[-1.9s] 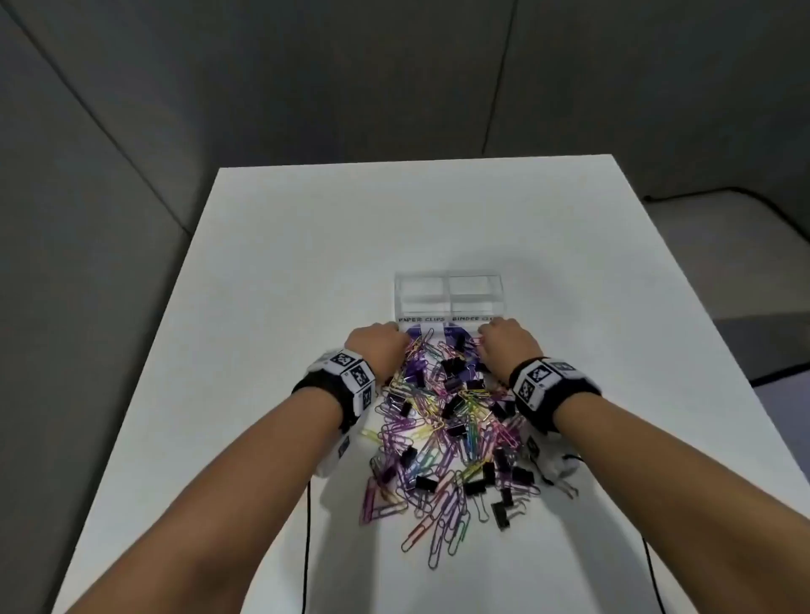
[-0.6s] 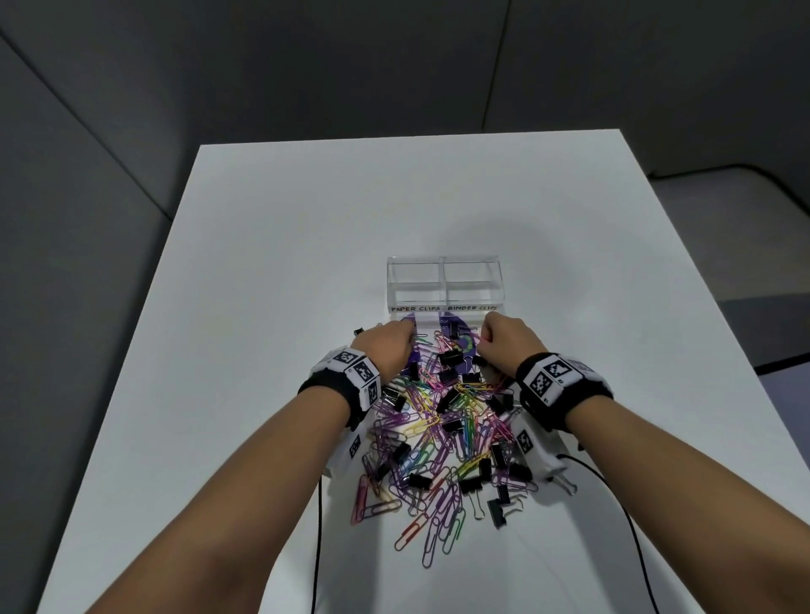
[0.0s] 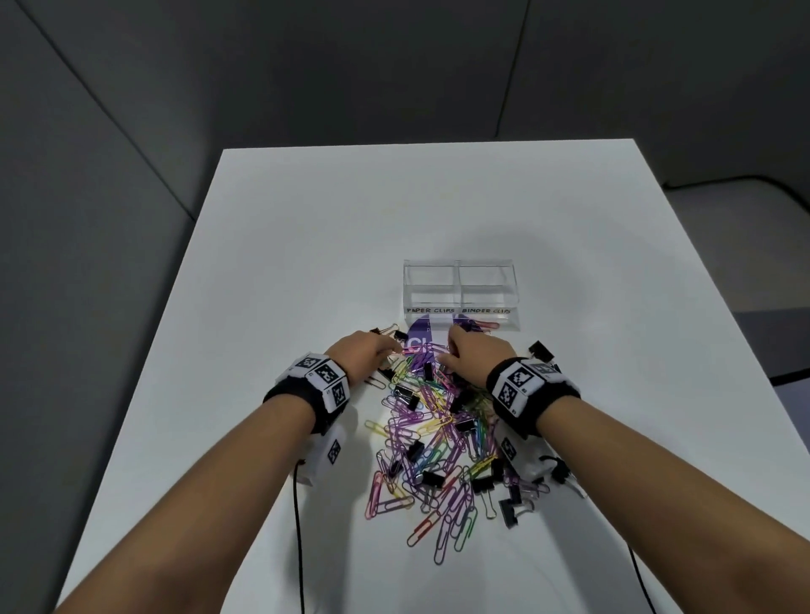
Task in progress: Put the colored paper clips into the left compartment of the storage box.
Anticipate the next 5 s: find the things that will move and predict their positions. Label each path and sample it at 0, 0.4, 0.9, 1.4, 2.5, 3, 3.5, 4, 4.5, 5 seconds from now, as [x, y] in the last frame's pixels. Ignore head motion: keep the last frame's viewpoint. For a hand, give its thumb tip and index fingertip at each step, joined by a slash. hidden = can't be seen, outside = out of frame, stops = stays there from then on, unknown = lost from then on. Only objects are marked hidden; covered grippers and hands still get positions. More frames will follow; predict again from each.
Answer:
bunch of pink and green paper clips: hidden hidden hidden hidden [443, 249] [422, 294] stops
left hand: [384, 345]/[397, 345] [391, 335]/[376, 346] [409, 355]/[398, 351] [416, 368]/[409, 362] [422, 246]/[427, 247] [433, 285]/[447, 270] [426, 355]/[425, 344] [405, 363]/[427, 350] [436, 374]/[451, 357] [429, 381]/[428, 371]
right hand: [439, 351]/[457, 351] [474, 333]/[472, 340] [462, 355]/[473, 354] [466, 363]/[472, 363] [446, 274]/[437, 273] [494, 327]/[482, 327] [498, 345]/[495, 340] [516, 351]/[509, 350] [475, 367]/[475, 371] [484, 378]/[487, 371]

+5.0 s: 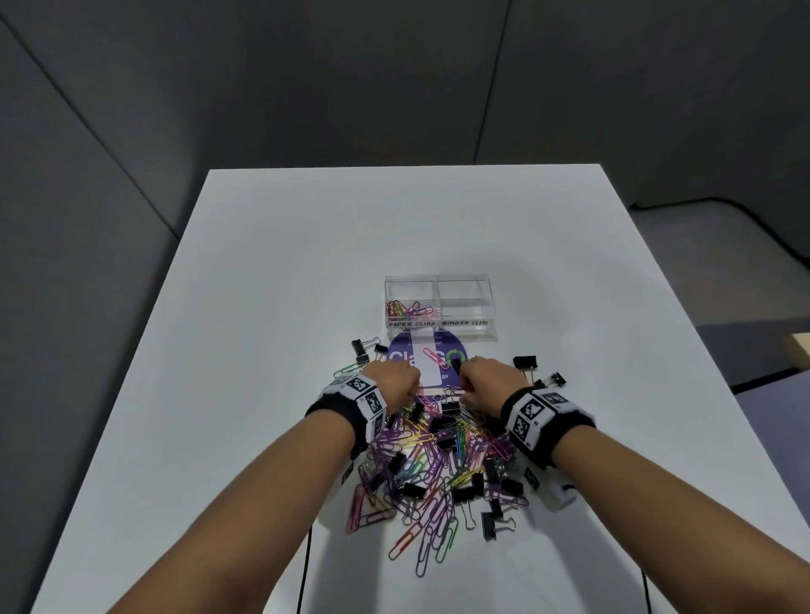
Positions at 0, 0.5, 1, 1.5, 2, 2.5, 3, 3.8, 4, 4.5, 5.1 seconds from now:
bunch of pink paper clips: hidden hidden hidden hidden hidden [444, 380] [463, 397] [493, 424] [491, 424] [476, 405] [408, 281]
left hand: [411, 394]/[410, 384] [367, 365]/[357, 373] [341, 362]/[344, 356] [352, 368]/[351, 368] [347, 401]/[354, 380] [358, 401]/[354, 392] [347, 422]/[343, 417] [365, 491]/[336, 477] [362, 491]/[351, 476] [359, 431]/[343, 432] [373, 292]/[375, 292]
right hand: [464, 390]/[467, 383] [456, 351]/[448, 351] [425, 359]/[436, 369] [431, 365]/[423, 360] [424, 411]/[435, 404] [442, 391]/[448, 392] [470, 388]/[469, 392] [491, 433]/[506, 435] [489, 439]/[499, 427] [473, 403]/[482, 408] [411, 281]/[415, 283]

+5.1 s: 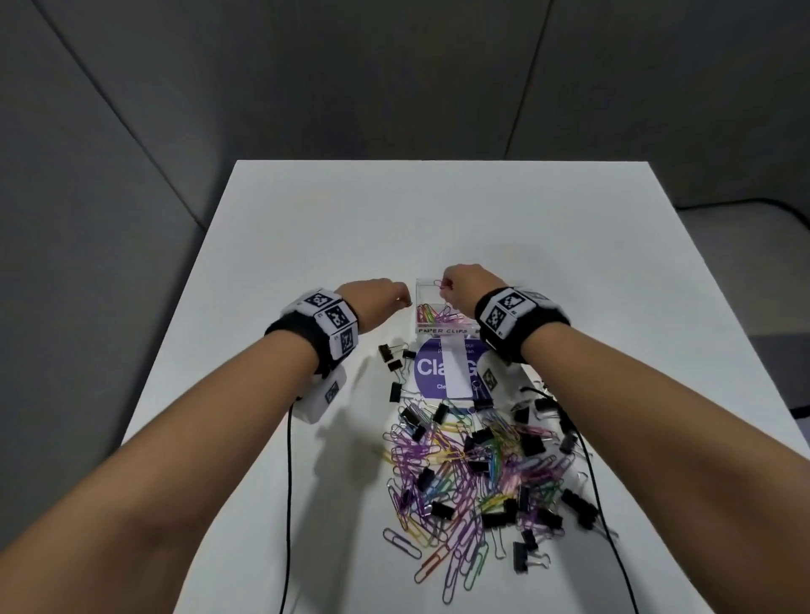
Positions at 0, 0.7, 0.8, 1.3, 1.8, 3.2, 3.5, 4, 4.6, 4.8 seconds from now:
left hand: [404, 297]/[405, 297] [463, 334]/[464, 327] [468, 385]/[468, 375] [460, 423]/[460, 389] [451, 416]/[445, 409] [446, 436]/[446, 420] [452, 426]/[450, 414] [455, 410]/[426, 411] [397, 407]/[403, 404] [397, 407]/[397, 412]
right hand: [444, 286]/[447, 288] [501, 371]/[507, 375] [502, 393]/[508, 393] [497, 415]/[505, 415] [510, 424]/[507, 422] [488, 427]/[497, 431] [500, 393]/[507, 402] [527, 400]/[523, 405] [549, 394]/[547, 401] [531, 413]/[531, 409]

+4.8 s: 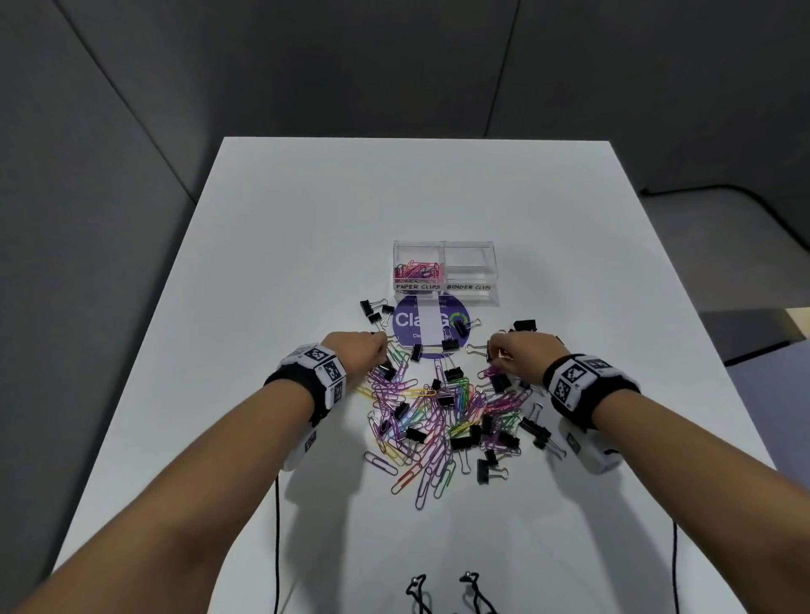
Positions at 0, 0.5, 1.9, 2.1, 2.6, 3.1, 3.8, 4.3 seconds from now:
bunch of orange and yellow paper clips: hidden hidden hidden hidden [450, 293] [412, 259] [424, 267] [424, 267]
left hand: [376, 350]/[376, 354] [384, 365]/[383, 356] [392, 356]/[387, 348] [394, 353]/[391, 342] [390, 266]/[394, 264] [400, 242]/[400, 244] [411, 320]/[405, 321] [388, 347]/[387, 335]
right hand: [495, 355]/[496, 353] [486, 367]/[483, 364] [440, 368]/[452, 370] [448, 355]/[459, 361] [438, 267]/[441, 277] [418, 253]/[414, 243] [453, 339]/[472, 339] [469, 356]/[473, 351]

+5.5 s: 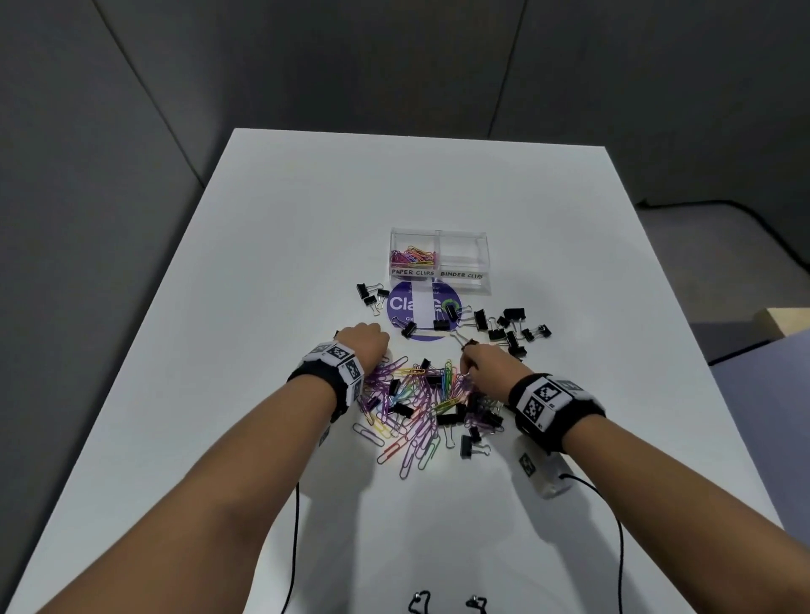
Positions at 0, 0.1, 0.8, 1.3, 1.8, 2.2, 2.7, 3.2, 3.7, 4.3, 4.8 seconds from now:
bunch of pink and purple paper clips: hidden hidden hidden hidden hidden [459, 345] [449, 319] [438, 294] [428, 268] [411, 246] hidden
bunch of colored paper clips: hidden hidden hidden hidden hidden hidden hidden hidden [378, 284] [404, 232] [409, 244]
left hand: [375, 349]/[375, 341] [375, 347]/[377, 337] [348, 345]/[365, 337] [368, 369]/[368, 351] [377, 360]/[374, 354] [368, 347]/[377, 344] [385, 362]/[380, 350] [379, 352]/[379, 352] [373, 273]/[383, 275] [389, 228]/[403, 226] [414, 268]/[417, 272]
right hand: [476, 362]/[465, 372] [463, 372]/[456, 378] [455, 345]/[451, 341] [444, 340]/[450, 349] [437, 375]/[452, 367] [448, 346]/[457, 348] [429, 359]/[430, 351] [438, 350]/[445, 354] [433, 249]/[429, 255] [422, 239]/[417, 231] [470, 317]/[465, 318]

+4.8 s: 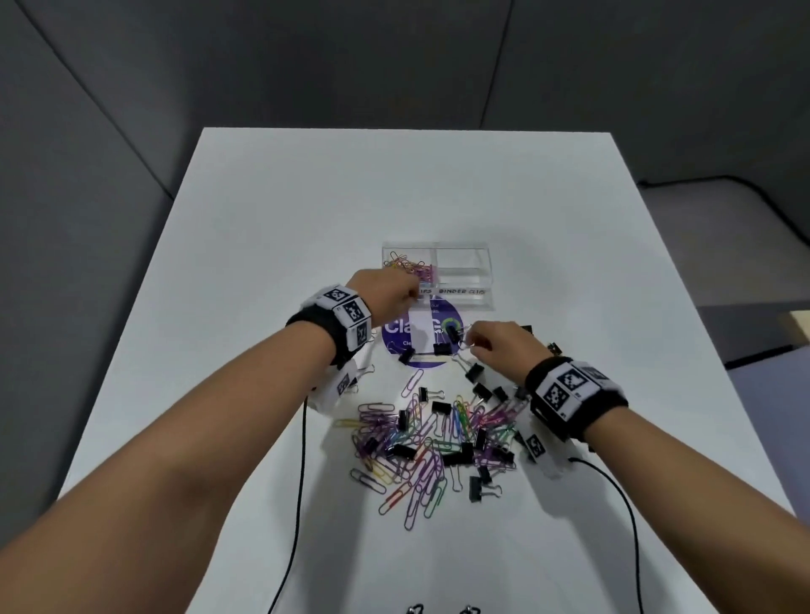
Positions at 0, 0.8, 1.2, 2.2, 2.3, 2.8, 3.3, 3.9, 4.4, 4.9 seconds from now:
left hand: [410, 291]/[413, 293] [413, 391]/[410, 380] [409, 386]/[409, 381] [404, 398]/[395, 386] [404, 402]/[394, 391] [401, 401]/[396, 393] [361, 380]/[357, 381] [384, 417]/[387, 384] [387, 402]/[384, 383] [384, 364]/[381, 363]
right hand: [474, 343]/[468, 342] [453, 408]/[465, 404] [453, 409]/[461, 413] [466, 395]/[460, 399] [455, 409]/[460, 403] [448, 409]/[461, 415] [458, 387]/[469, 388] [476, 372]/[474, 384] [447, 413]/[461, 416] [449, 354]/[469, 362]

